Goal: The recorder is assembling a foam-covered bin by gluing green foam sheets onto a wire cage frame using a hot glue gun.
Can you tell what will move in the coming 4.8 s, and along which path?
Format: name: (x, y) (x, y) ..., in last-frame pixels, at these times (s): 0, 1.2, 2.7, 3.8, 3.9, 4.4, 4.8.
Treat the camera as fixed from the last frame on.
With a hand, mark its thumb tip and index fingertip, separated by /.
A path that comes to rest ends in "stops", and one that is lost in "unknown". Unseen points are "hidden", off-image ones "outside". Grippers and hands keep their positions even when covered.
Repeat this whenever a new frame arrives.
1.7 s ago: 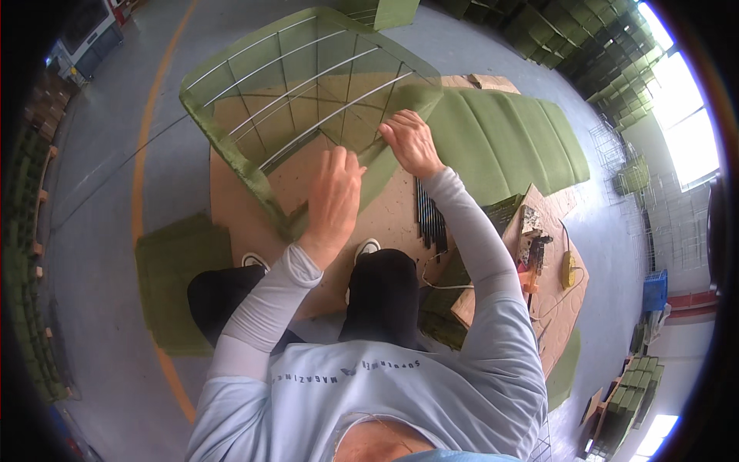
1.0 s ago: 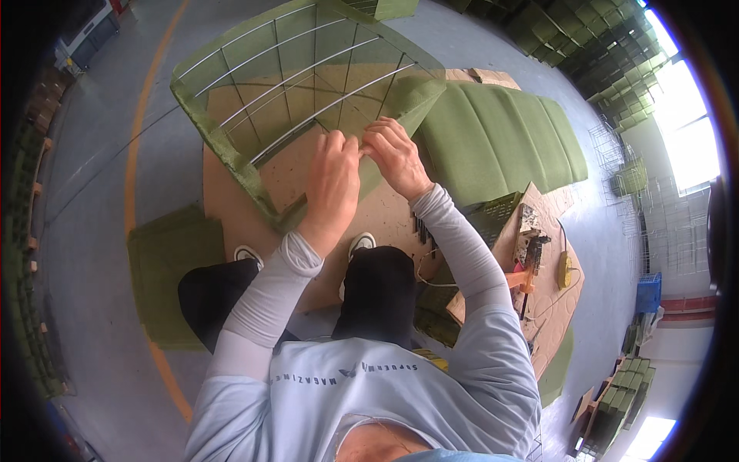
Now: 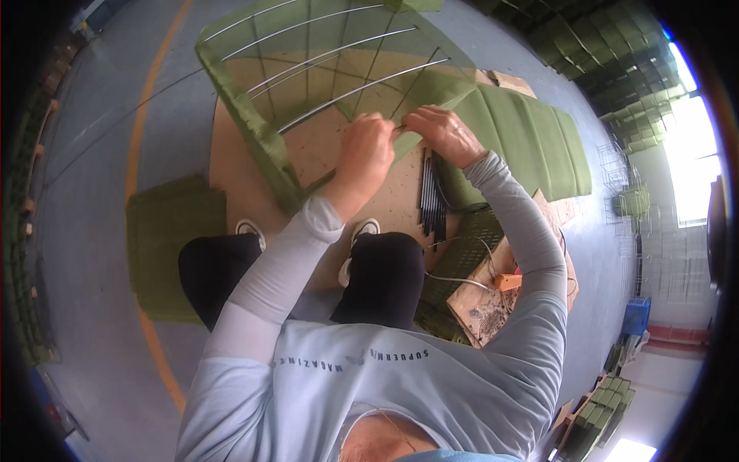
wire cage bin covered in green foam: (329, 92) (328, 106) (319, 106) (331, 97) stops
left hand: (394, 134)/(389, 131) (323, 173)/(334, 159) (329, 154)/(342, 139) (327, 167)/(343, 149) (327, 169)/(331, 154) (357, 190)/(350, 177) (373, 182)/(370, 167)
right hand: (415, 132)/(405, 121) (359, 190)/(362, 175) (367, 155)/(385, 155) (400, 175)/(392, 149) (402, 169)/(394, 149) (361, 202)/(369, 167) (400, 147)/(409, 119)

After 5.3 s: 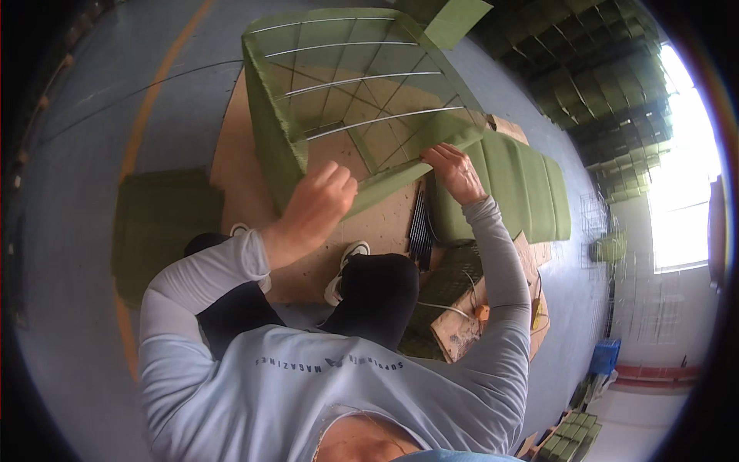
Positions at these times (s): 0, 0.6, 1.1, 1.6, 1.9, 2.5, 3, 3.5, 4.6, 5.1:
wire cage bin covered in green foam: (352, 113) (345, 111) (354, 110) (358, 113) (339, 114) (338, 108) (359, 108) (373, 136) (365, 139) (374, 156)
orange hot glue gun: (483, 313) (483, 313) (483, 313) (483, 313) (483, 313) (483, 313) (483, 313) (483, 313) (503, 310) (532, 306)
left hand: (351, 199)/(345, 190) (344, 196)/(348, 190) (327, 196)/(330, 173) (274, 74)/(271, 66) (266, 42)/(259, 41) (258, 39)/(258, 38) (298, 15)/(288, 18) (349, 2)/(336, 0) (374, 10)/(358, 6) (386, 16)/(369, 15)
right hand: (434, 167)/(427, 156) (429, 158)/(431, 151) (469, 106)/(472, 101) (455, 100)/(459, 102) (434, 134)/(436, 138) (436, 99)/(435, 108) (443, 148)/(431, 158) (424, 188)/(414, 200) (494, 312)/(496, 306) (520, 303)/(530, 291)

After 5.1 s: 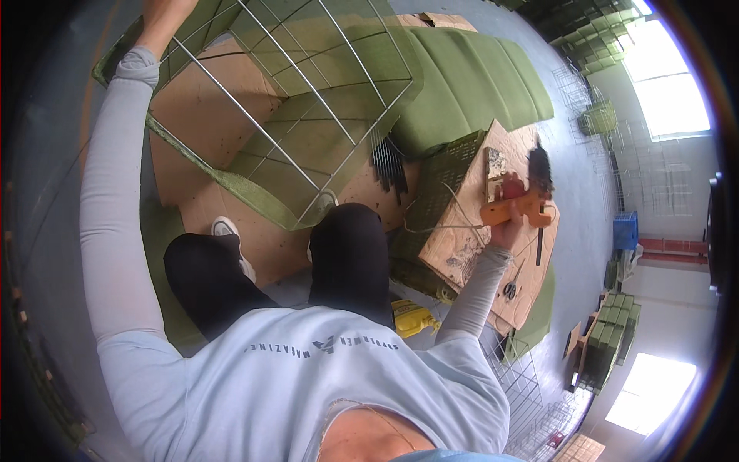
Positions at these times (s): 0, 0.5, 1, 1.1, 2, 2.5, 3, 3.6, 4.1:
wire cage bin covered in green foam: (275, 104) (263, 104) (260, 116) (261, 116) (267, 121) stops
orange hot glue gun: (529, 199) (426, 139) (423, 140) (423, 141) (414, 151) (415, 157) (417, 151) (413, 158) (406, 159)
right hand: (513, 199)/(522, 181) (428, 169)/(423, 151) (427, 159)/(425, 149) (426, 161)/(424, 151) (424, 169)/(420, 157) (421, 175)/(418, 164) (424, 166)/(422, 154) (422, 175)/(417, 164) (415, 179)/(412, 168)

